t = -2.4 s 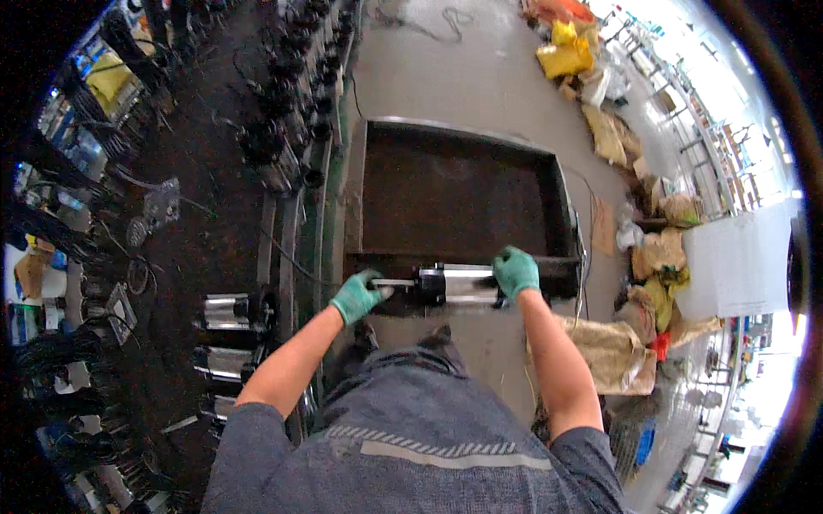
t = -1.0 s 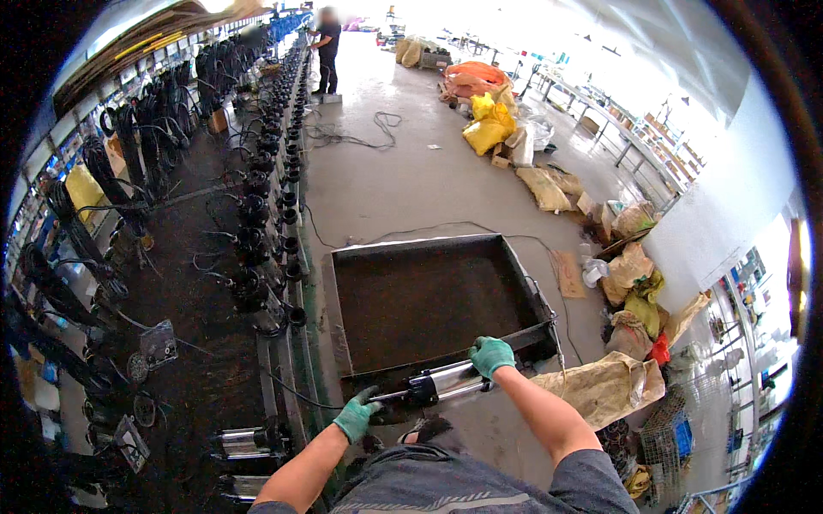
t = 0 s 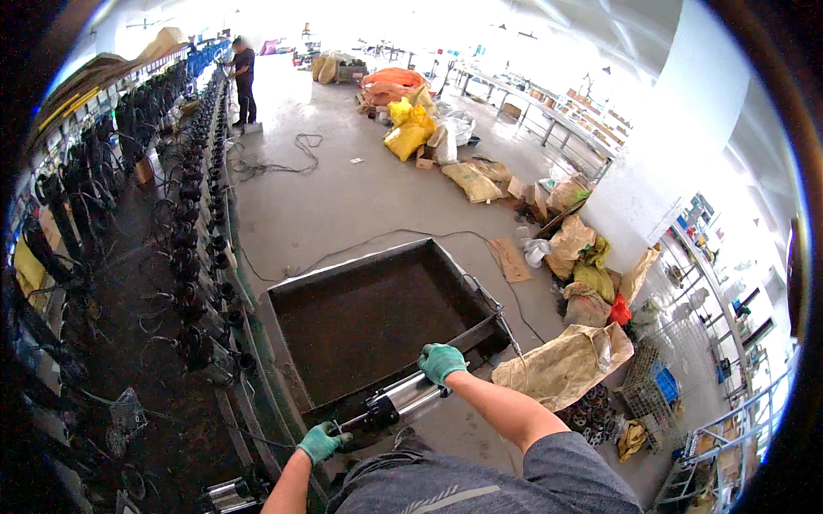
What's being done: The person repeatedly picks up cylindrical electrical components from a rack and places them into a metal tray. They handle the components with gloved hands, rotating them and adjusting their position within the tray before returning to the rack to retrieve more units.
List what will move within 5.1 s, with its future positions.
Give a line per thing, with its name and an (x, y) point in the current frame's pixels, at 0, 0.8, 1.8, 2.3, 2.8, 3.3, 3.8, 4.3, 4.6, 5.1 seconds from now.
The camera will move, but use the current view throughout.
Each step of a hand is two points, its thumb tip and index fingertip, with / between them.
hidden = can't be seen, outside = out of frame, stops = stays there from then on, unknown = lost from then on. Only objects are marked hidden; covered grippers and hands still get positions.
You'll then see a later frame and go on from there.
metal air inflator nozzle with yellow hose: (511, 337) (511, 337) (511, 337) (499, 327) (483, 339) (383, 435) (335, 464) (332, 468) (334, 467) (353, 441)
left hand: (350, 437)/(342, 431) (345, 429)/(337, 420) (345, 427)/(335, 422) (312, 439)/(298, 430) (354, 427)/(334, 416) (335, 413)/(343, 412) (308, 428)/(316, 435) (317, 426)/(323, 434) (318, 428)/(323, 435) (310, 415)/(316, 416)
right hand: (424, 356)/(428, 356) (422, 357)/(427, 356) (419, 357)/(424, 356) (494, 335)/(500, 329) (477, 353)/(474, 355) (412, 433)/(403, 421) (417, 368)/(417, 364) (419, 367)/(418, 364) (418, 368)/(418, 365) (428, 368)/(422, 360)

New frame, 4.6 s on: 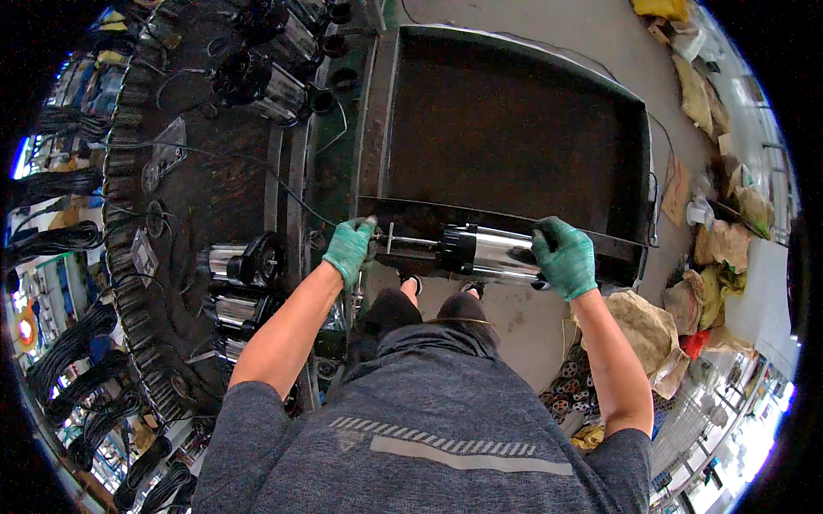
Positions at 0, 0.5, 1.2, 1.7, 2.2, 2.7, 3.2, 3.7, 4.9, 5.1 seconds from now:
steel cylindrical pump motor with black ends and cable: (499, 253) (502, 257) (506, 253) (506, 253) (505, 255) (573, 182) (529, 164) (508, 154) stops
metal air inflator nozzle with yellow hose: (361, 274) (397, 267) (632, 279) (632, 260) (639, 267) stops
left hand: (374, 217)/(374, 229) (365, 208)/(373, 212) (478, 289)/(482, 277) (331, 260)/(324, 245) (338, 236)/(328, 228) (416, 194)/(421, 179) (422, 169)/(417, 167) (417, 172)/(409, 174) (406, 170)/(397, 170) (406, 170)/(397, 171)
right hand: (537, 235)/(539, 230) (548, 248)/(549, 233) (632, 301)/(633, 303) (631, 279)/(635, 275) (550, 251)/(552, 242) (616, 188)/(616, 171) (564, 164)/(568, 145) (554, 161)/(558, 147) (615, 202)/(617, 207) (615, 203)/(617, 208)

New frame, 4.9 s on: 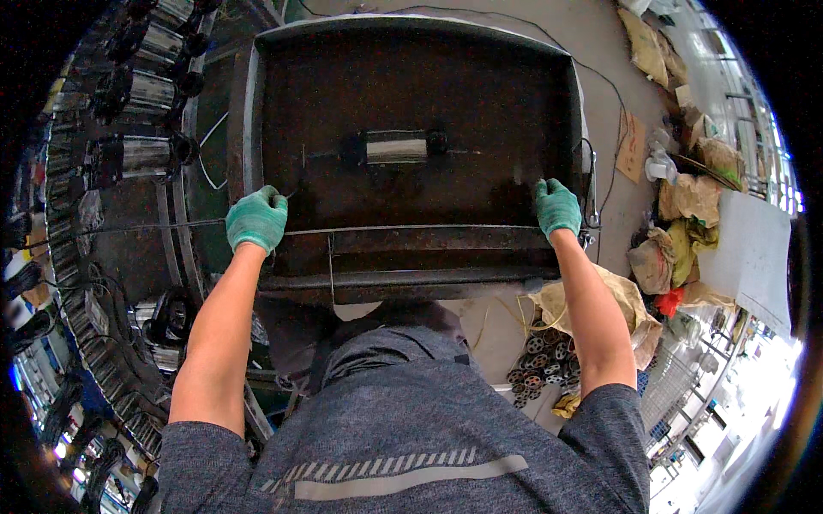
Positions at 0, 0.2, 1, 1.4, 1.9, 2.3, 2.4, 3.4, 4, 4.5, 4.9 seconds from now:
left hand: (279, 197)/(274, 197) (279, 196)/(274, 197) (279, 197)/(275, 198) (278, 197)/(274, 198) (277, 197)/(273, 198) (277, 196)/(273, 197) (277, 196)/(273, 197) (276, 196)/(273, 199) (277, 197)/(273, 199) (271, 195)/(265, 181) (395, 144)/(387, 132)

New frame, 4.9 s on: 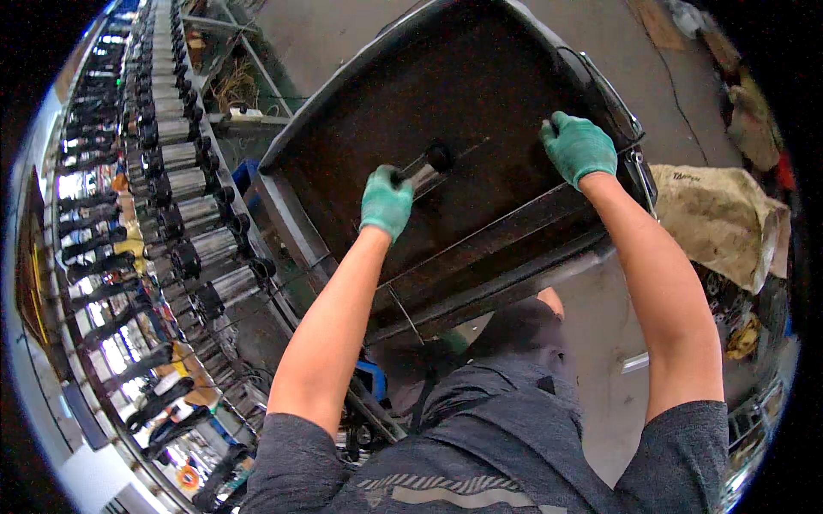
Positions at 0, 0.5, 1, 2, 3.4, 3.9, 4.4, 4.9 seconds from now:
steel cylindrical pump motor with black ends and cable: (418, 173) (438, 176) (436, 197) (423, 207) (449, 291) stops
left hand: (405, 182)/(396, 175) (437, 157)/(431, 160) (421, 199)/(414, 202) (397, 213)/(390, 221) (508, 319)/(487, 312) (374, 350)/(359, 332) (370, 331)/(367, 323) (379, 347)/(368, 327)
right hand: (548, 123)/(557, 128) (545, 123)/(553, 129) (544, 124)/(551, 129) (544, 122)/(553, 127) (536, 259)/(527, 249) (483, 291)/(461, 264) (469, 288)/(458, 278) (467, 291)/(454, 280)

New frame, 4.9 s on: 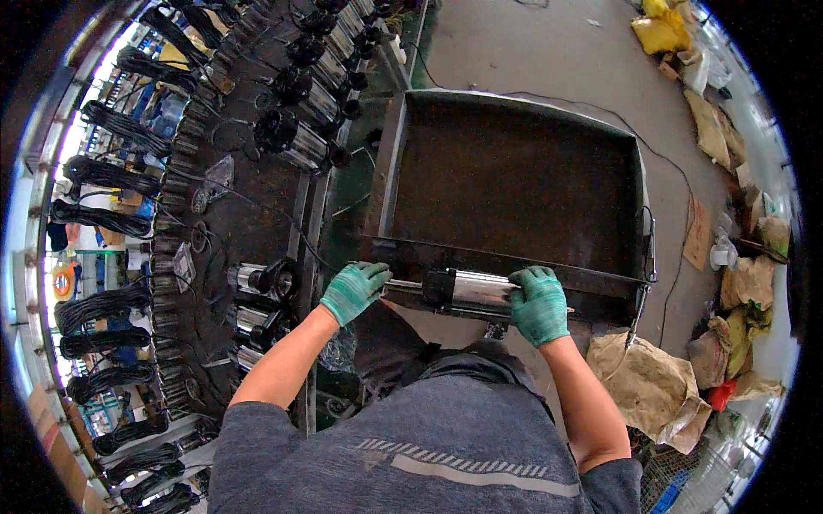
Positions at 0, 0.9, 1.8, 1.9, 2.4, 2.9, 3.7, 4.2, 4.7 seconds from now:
left hand: (381, 295)/(388, 272) (373, 276)/(380, 270) (385, 278)/(388, 269) (383, 274)/(387, 270) (353, 243)/(355, 246) (360, 272)/(354, 261) (451, 306)/(450, 261) stops
right hand: (516, 291)/(514, 278) (517, 290)/(515, 278) (520, 291)/(516, 279) (518, 290)/(515, 279) (517, 290)/(515, 279) (528, 280)/(527, 266) (557, 306)/(555, 301) (559, 294)/(553, 309) (559, 309)/(549, 298)

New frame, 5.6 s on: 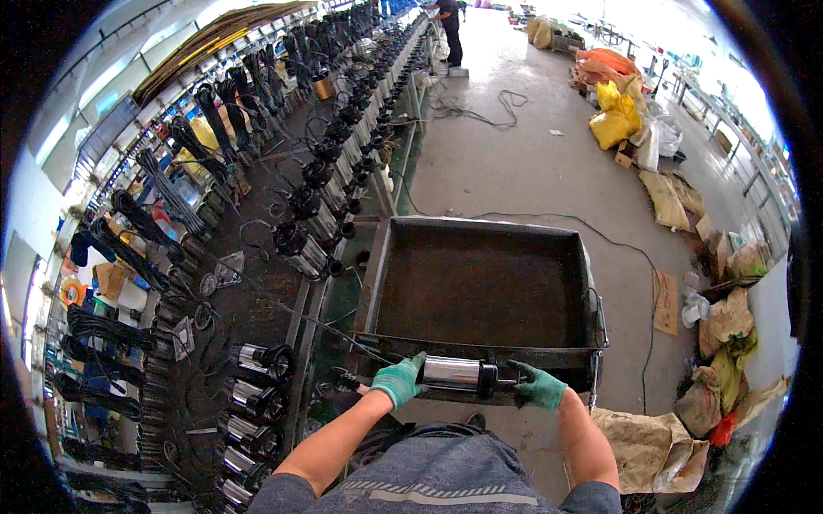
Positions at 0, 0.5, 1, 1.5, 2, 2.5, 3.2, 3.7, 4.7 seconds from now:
steel cylindrical pump motor with black ends and cable: (451, 374) (451, 370) (499, 372) (532, 368) (520, 369) (484, 375) (508, 374) (470, 366) (263, 318)
left hand: (423, 386)/(422, 353) (419, 374)/(416, 351) (366, 356)/(367, 344) (437, 365)/(439, 357) (438, 378)/(443, 368) (354, 339)/(355, 331) (411, 342)/(415, 341) (340, 318)/(348, 326) (240, 296)/(232, 291)
right hand: (513, 383)/(505, 373) (522, 379)/(518, 371) (593, 381)/(594, 376) (566, 384)/(570, 378) (544, 372)/(548, 366) (532, 371)/(541, 366) (536, 377)/(539, 366) (535, 380)/(525, 364) (290, 323)/(289, 312)

